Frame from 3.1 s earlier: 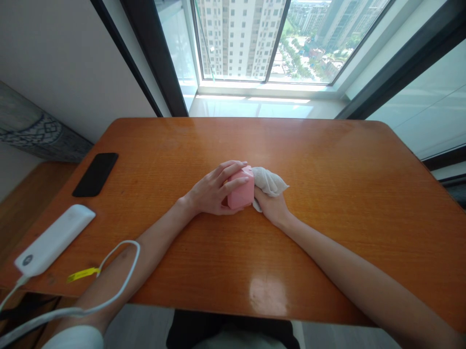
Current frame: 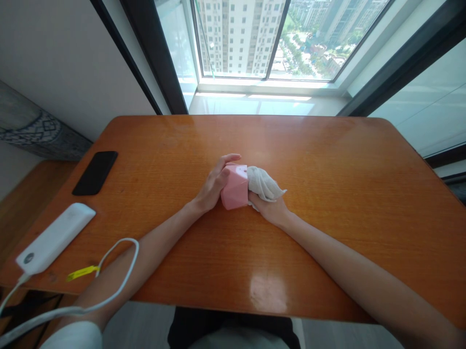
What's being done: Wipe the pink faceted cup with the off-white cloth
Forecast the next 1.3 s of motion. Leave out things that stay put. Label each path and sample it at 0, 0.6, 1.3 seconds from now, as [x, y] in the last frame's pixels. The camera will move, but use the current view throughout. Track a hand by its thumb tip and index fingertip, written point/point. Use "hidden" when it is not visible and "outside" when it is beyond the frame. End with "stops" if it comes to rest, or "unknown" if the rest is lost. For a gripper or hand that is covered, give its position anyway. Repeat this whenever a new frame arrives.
left hand: [228, 170]/[239, 159] [237, 220]/[247, 183] [241, 197]/[244, 170]

